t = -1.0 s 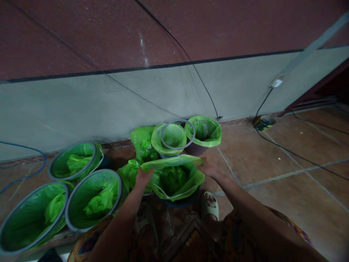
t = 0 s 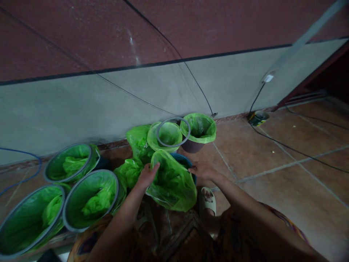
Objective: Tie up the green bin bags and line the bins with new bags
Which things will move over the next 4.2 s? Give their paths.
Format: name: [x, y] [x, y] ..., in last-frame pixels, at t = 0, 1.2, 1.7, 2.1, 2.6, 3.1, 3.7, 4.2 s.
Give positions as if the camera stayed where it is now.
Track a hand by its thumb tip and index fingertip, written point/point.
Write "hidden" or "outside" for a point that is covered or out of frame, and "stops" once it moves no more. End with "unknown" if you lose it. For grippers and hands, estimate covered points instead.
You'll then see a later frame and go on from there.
green drawstring bin bag with rubbish: [172, 183] [172, 179] [171, 176] [173, 177] stops
left hand: [159, 164]/[156, 166] [150, 175]/[150, 178] [151, 168]/[150, 173] [154, 167]/[155, 167] [153, 170]/[154, 167] [157, 170]/[157, 170] [156, 174]/[156, 171] [152, 169]/[149, 168]
right hand: [188, 171]/[192, 173] [184, 166]/[184, 168] [192, 161]/[193, 165] [194, 170]/[191, 169] stops

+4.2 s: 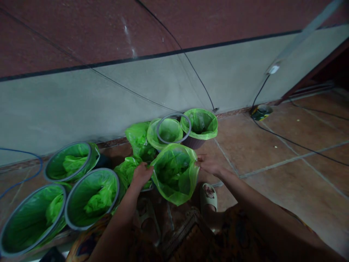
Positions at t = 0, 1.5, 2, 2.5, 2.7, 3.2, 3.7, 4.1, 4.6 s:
green drawstring bin bag with rubbish: [174, 173] [177, 173] [178, 169] [179, 169] [173, 172] [168, 177] [169, 175] [175, 174] [172, 176]
left hand: [152, 167]/[149, 166] [162, 183]/[168, 174] [169, 171]/[169, 163] [163, 160]/[159, 170] [155, 154]/[155, 153] [167, 145]/[169, 135] [169, 151]/[174, 155] [187, 171]/[191, 176] [172, 152]/[173, 161]
right hand: [194, 165]/[194, 166] [192, 164]/[193, 164] [192, 164]/[192, 165] [192, 146]/[189, 143] [189, 138]/[187, 134] [163, 157]/[166, 159] [177, 139]/[175, 138] [185, 132]/[178, 130] unknown

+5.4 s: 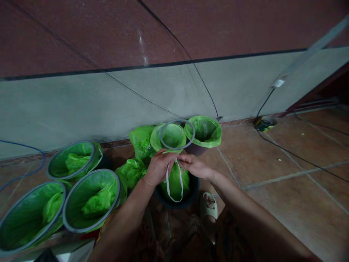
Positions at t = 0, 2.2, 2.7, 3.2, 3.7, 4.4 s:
left hand: [174, 161]/[182, 160] [176, 151]/[175, 162] [189, 166]/[187, 167] [182, 159]/[179, 162] [180, 155]/[178, 161] [176, 163]/[177, 157]

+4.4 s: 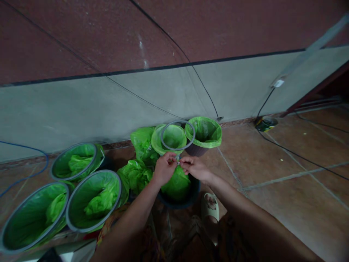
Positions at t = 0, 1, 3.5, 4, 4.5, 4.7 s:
green drawstring bin bag with rubbish: [177, 184] [177, 183] [119, 151] stops
empty green bin bag: [135, 176] [135, 176] hidden hidden [85, 168] [76, 149]
left hand: [177, 164]/[177, 157] [176, 165]/[176, 168] [130, 152]/[127, 144] [129, 153]/[124, 144] [117, 154]/[112, 144] [115, 152]/[101, 143]
right hand: [178, 165]/[179, 168] [183, 163]/[183, 160] unknown

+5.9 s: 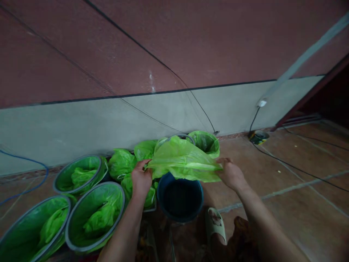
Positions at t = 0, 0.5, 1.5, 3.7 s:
empty green bin bag: [183, 160] [186, 180] [188, 180] [180, 178]
left hand: [148, 169]/[151, 160] [159, 168]/[163, 160] [170, 173]/[170, 163] unknown
right hand: [220, 170]/[215, 163] [182, 185]/[182, 181] [217, 158]/[215, 157] [234, 218]/[223, 215]

